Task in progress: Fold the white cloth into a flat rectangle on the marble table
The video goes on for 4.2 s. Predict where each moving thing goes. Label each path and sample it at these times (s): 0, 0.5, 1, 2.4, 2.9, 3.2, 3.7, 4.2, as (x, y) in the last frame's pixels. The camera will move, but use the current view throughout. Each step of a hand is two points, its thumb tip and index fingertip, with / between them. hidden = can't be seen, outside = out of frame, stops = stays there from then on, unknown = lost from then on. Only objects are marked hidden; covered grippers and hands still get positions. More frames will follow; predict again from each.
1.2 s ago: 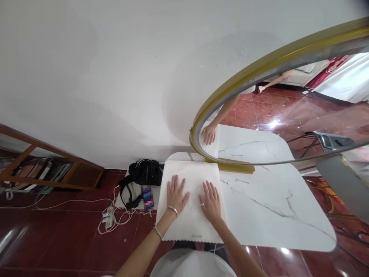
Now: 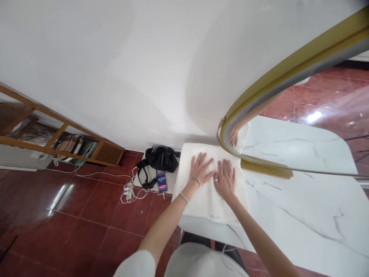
white cloth: (210, 182) (204, 170) (209, 203) (230, 196) (257, 198) (319, 223) hidden outside
left hand: (214, 172)/(213, 159) (196, 166)/(199, 159) (196, 211)/(198, 198) (216, 201)/(217, 188) (236, 181)/(237, 177) (287, 216)/(318, 210) unknown
right hand: (216, 174)/(219, 161) (209, 164)/(205, 159) (205, 225)/(207, 205) (228, 212)/(232, 199) unknown

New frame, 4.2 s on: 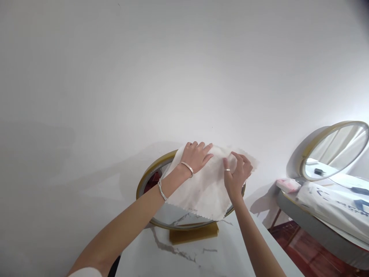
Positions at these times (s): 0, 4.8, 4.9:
white cloth: (204, 180) (195, 186) (204, 173)
left hand: (212, 155)/(211, 146) (181, 184)/(176, 173) (191, 166)/(185, 154)
right hand: (228, 161)/(231, 156) (204, 179)/(195, 170) (210, 167)/(203, 155)

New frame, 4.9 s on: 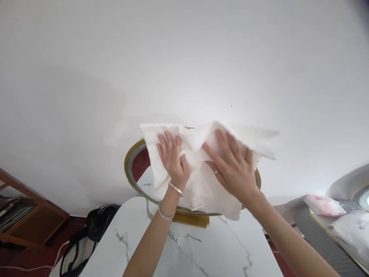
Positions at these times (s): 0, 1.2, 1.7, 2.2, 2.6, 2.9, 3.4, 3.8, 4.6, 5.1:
white cloth: (198, 167) (214, 170) (221, 217) (204, 236) (205, 234) (205, 243) (217, 271) outside outside outside
left hand: (183, 154)/(177, 135) (205, 157)/(210, 144) (226, 215)/(238, 214) (191, 251)/(197, 239) (199, 246)/(200, 230) (230, 247)/(232, 240) (236, 269)/(231, 272) outside outside outside

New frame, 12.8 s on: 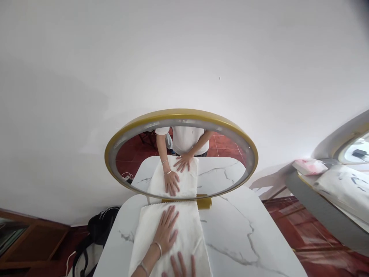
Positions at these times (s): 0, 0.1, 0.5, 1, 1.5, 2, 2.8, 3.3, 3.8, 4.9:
white cloth: (171, 246) (175, 245) (196, 255) (152, 262) (149, 250) (150, 227) (143, 238) outside (194, 265) (169, 257)
left hand: (175, 228)/(180, 212) (183, 227)/(191, 212) (217, 231)/(217, 213) (174, 227)/(178, 211) (148, 221)/(147, 208) (148, 205)/(148, 195) (134, 243)/(131, 228) outside (184, 267)/(180, 244) (153, 259)/(156, 243)

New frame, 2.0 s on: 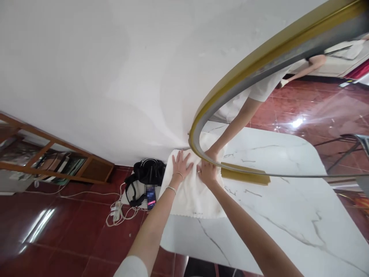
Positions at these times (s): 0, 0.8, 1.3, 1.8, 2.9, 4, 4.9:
white cloth: (193, 183) (188, 191) (189, 222) (245, 225) (215, 211) (216, 214) (244, 228)
left hand: (191, 164)/(189, 155) (181, 193)/(177, 180) (178, 239)/(174, 225) (231, 223)/(231, 206) (198, 208)/(200, 198) (200, 211)/(201, 199) (228, 217)/(239, 214)
right hand: (198, 166)/(202, 157) (194, 183)/(191, 175) (189, 267)/(181, 238) (237, 238)/(234, 222) (210, 228)/(207, 213) (212, 231)/(209, 215) (221, 234)/(217, 228)

